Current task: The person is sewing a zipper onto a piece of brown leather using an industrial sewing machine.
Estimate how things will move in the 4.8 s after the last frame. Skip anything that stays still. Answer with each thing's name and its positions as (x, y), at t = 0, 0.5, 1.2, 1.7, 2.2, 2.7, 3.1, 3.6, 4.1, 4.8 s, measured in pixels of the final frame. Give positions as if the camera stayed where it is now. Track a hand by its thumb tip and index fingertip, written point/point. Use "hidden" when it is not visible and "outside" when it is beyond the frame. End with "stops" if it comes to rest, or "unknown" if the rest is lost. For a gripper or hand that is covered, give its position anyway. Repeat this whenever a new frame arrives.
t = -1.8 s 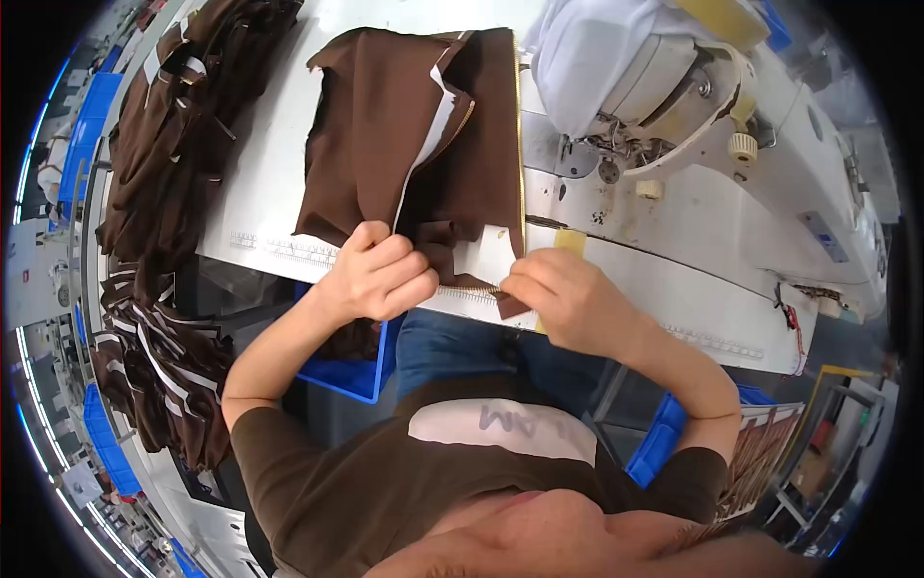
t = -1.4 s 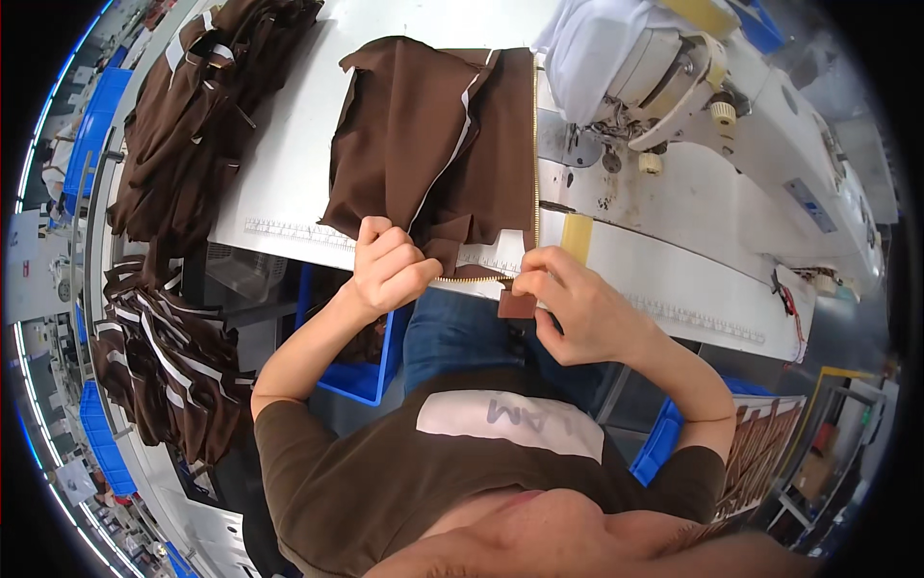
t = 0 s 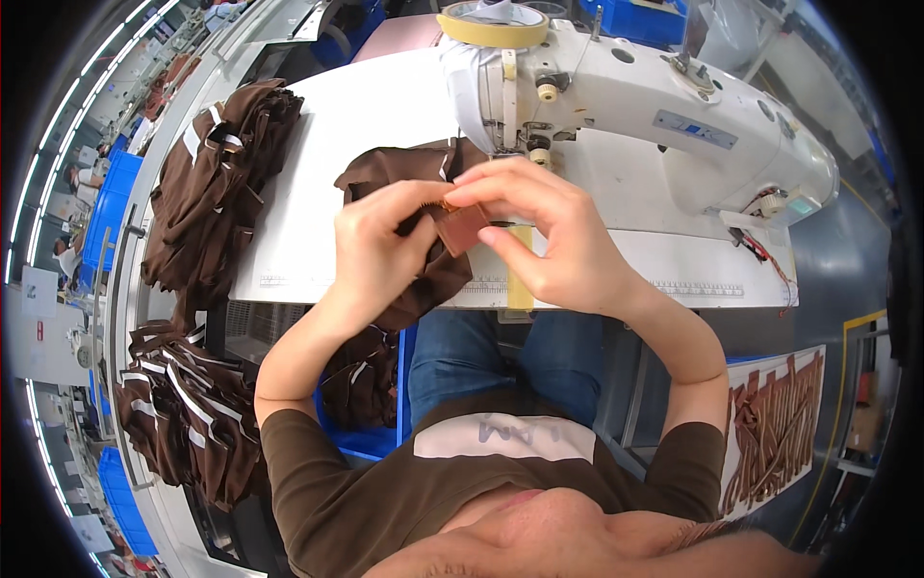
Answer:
brown zippered fabric pouch: (411, 224) (401, 241) (450, 283) (454, 301) (463, 327) (484, 384) (488, 389) (488, 386) (487, 387) (438, 352)
left hand: (425, 215)/(445, 189) (405, 194)/(399, 188) (421, 233)/(424, 222) (412, 276)/(409, 265) (415, 332)/(413, 325) (441, 435)/(447, 416) (451, 432)/(453, 424) (445, 434)/(442, 433) (448, 421)/(444, 416) (346, 425)/(355, 411)
right hand: (491, 227)/(466, 196) (425, 115)/(429, 105) (453, 236)/(463, 202) (450, 271)/(443, 263) (463, 327)/(455, 304) (487, 436)/(489, 432) (492, 431)/(494, 429) (492, 438)/(491, 430) (487, 423)/(486, 413) (389, 388)/(375, 397)

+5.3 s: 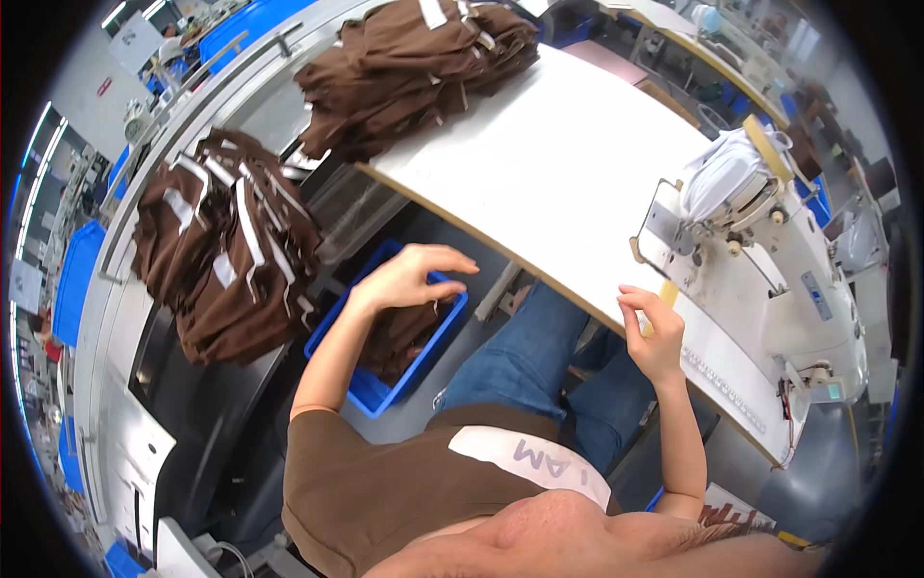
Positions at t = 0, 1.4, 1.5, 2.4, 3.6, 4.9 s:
brown zippered fabric pouch: (419, 51) (595, 180) (597, 180) (593, 197) (590, 199) (613, 230)
left hand: (458, 293)/(473, 270) (643, 219)/(657, 218) (634, 242)/(651, 243) (600, 267)/(614, 260) (603, 265)/(611, 258) (707, 216)/(703, 206)
right hand: (626, 305)/(625, 299) (637, 256)/(623, 265) (644, 257)/(626, 263) (645, 310)/(644, 290) (626, 270)/(627, 261) (727, 203)/(739, 193)

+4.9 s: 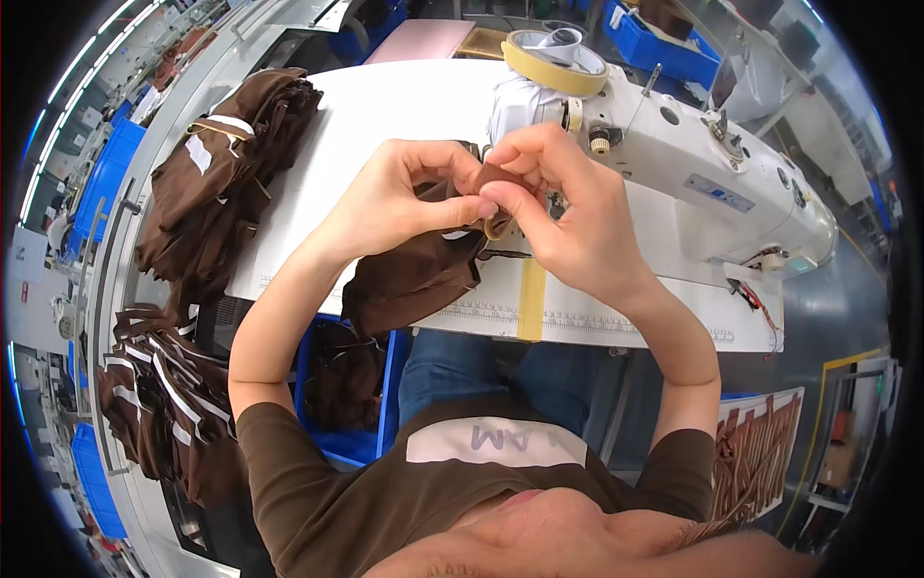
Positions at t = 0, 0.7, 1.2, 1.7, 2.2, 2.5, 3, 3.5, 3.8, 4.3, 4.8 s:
brown zippered fabric pouch: (419, 263) (389, 264) (416, 284) (454, 333) (443, 315) (447, 308) (450, 303) (452, 327) (456, 330) (460, 335) (467, 336)
left hand: (489, 210)/(483, 197) (416, 227)/(450, 189) (397, 194)/(410, 169) (453, 243)/(450, 254) (468, 215)/(467, 182) (464, 156)/(472, 147) (449, 157)/(446, 147) (453, 255)/(456, 237) (440, 244)/(439, 233) (428, 252)/(431, 245) (434, 257)/(435, 254)
right hand: (499, 186)/(504, 168) (488, 115)/(506, 112) (466, 233)/(459, 198) (471, 263)/(459, 239) (470, 159)/(481, 163) (466, 129)/(472, 118) (434, 72)/(449, 61) (456, 132)/(455, 134) (452, 234)/(451, 212) (473, 257)/(466, 247) (480, 254)/(474, 249)

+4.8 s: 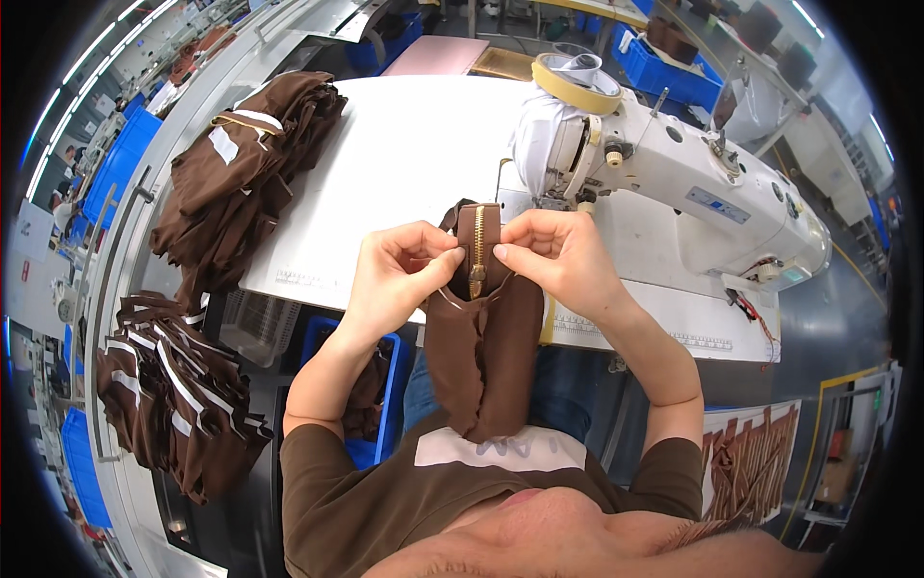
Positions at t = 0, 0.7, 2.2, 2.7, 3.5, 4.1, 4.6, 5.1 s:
brown zippered fabric pouch: (482, 332) (316, 406) (345, 402) stops
brown zippered fabric pouch: (231, 162) (231, 162) (387, 289) (405, 285) (346, 212) (413, 229) (466, 240) (441, 254)
left hand: (457, 254)/(458, 251) (296, 385)/(301, 371) (444, 212)/(430, 206) (433, 204)/(440, 195) (202, 60)/(154, 18) (366, 120)/(313, 103) (337, 21)/(329, 7) (344, 56)/(330, 45)
right hand: (500, 253)/(494, 248) (453, 319)/(419, 321) (447, 307)/(441, 290) (455, 188)/(451, 171) outside (298, 26)/(294, 14) (340, 41)/(332, 30) (416, 173)/(422, 165)

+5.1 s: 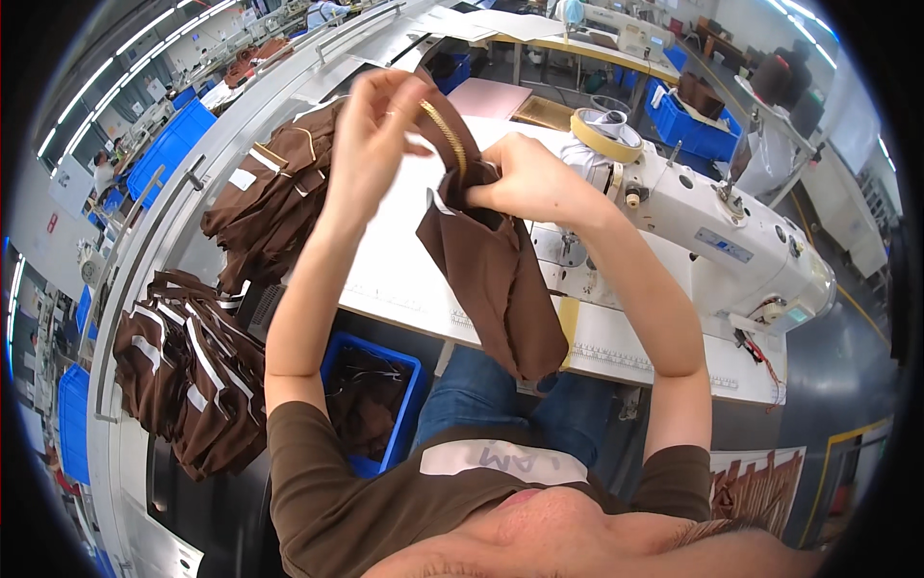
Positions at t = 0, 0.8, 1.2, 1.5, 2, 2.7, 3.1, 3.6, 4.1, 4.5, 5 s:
brown zippered fabric pouch: (491, 267) (493, 273) (507, 288) (479, 320) (351, 403) (362, 398) stops
brown zippered fabric pouch: (257, 195) (257, 195) (257, 195) (257, 195) (257, 195) (275, 175) (438, 299) (454, 312) (454, 320) (469, 292) (407, 208)
left hand: (435, 94)/(420, 81) (458, 195)/(419, 119) (463, 201)/(431, 139) (463, 346)/(468, 281) (351, 384)/(347, 360) (330, 216)/(330, 212) (454, 333)/(449, 342) (461, 267)/(461, 266) (470, 287)/(467, 267) (429, 181)/(454, 159) (358, 4)/outside
right hand: (476, 199)/(480, 195) (487, 195)/(489, 191) (495, 205)/(491, 198) (501, 258)/(497, 243) (439, 396)/(420, 385) (463, 256)/(444, 269) (498, 251)/(473, 260) (501, 245)/(492, 237) (500, 266)/(490, 257) (460, 170)/(451, 164) (363, 41)/(357, 14)

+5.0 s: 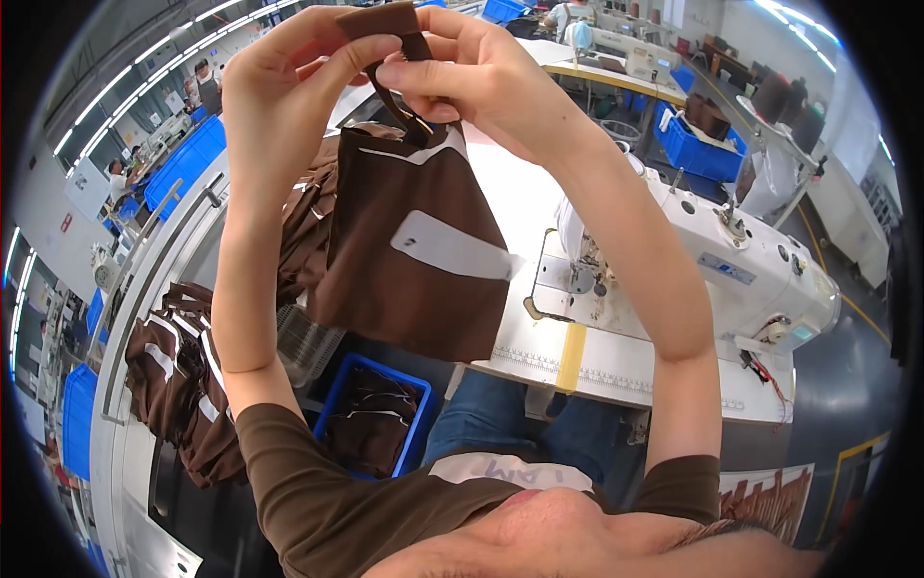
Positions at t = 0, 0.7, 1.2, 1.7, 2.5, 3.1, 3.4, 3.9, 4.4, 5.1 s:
brown zippered fabric pouch: (419, 238) (489, 319) (496, 317) (493, 328) (461, 359) (487, 378) (467, 378) (347, 436) (361, 408) (361, 408)
brown zippered fabric pouch: (310, 217) (310, 217) (310, 217) (310, 217) (310, 217) (310, 217) (310, 217) (310, 217) (283, 225) (437, 321)
left hand: (372, 41)/(372, 26) (435, 93)/(432, 87) (465, 235)/(446, 166) (467, 239)/(445, 191) (431, 279)/(411, 239) (459, 362)/(444, 332) (459, 409)/(464, 345) (345, 445)/(345, 430) (324, 204)/(314, 194) (471, 327)/(468, 332)
right hand: (378, 80)/(372, 50) (478, 220)/(478, 203) (491, 232)/(493, 233) (494, 244)/(495, 235) (456, 283)/(449, 277) (483, 362)/(482, 367) (485, 354)/(473, 347) (493, 363)/(481, 363) (519, 350)/(510, 350) (471, 313)/(471, 295)

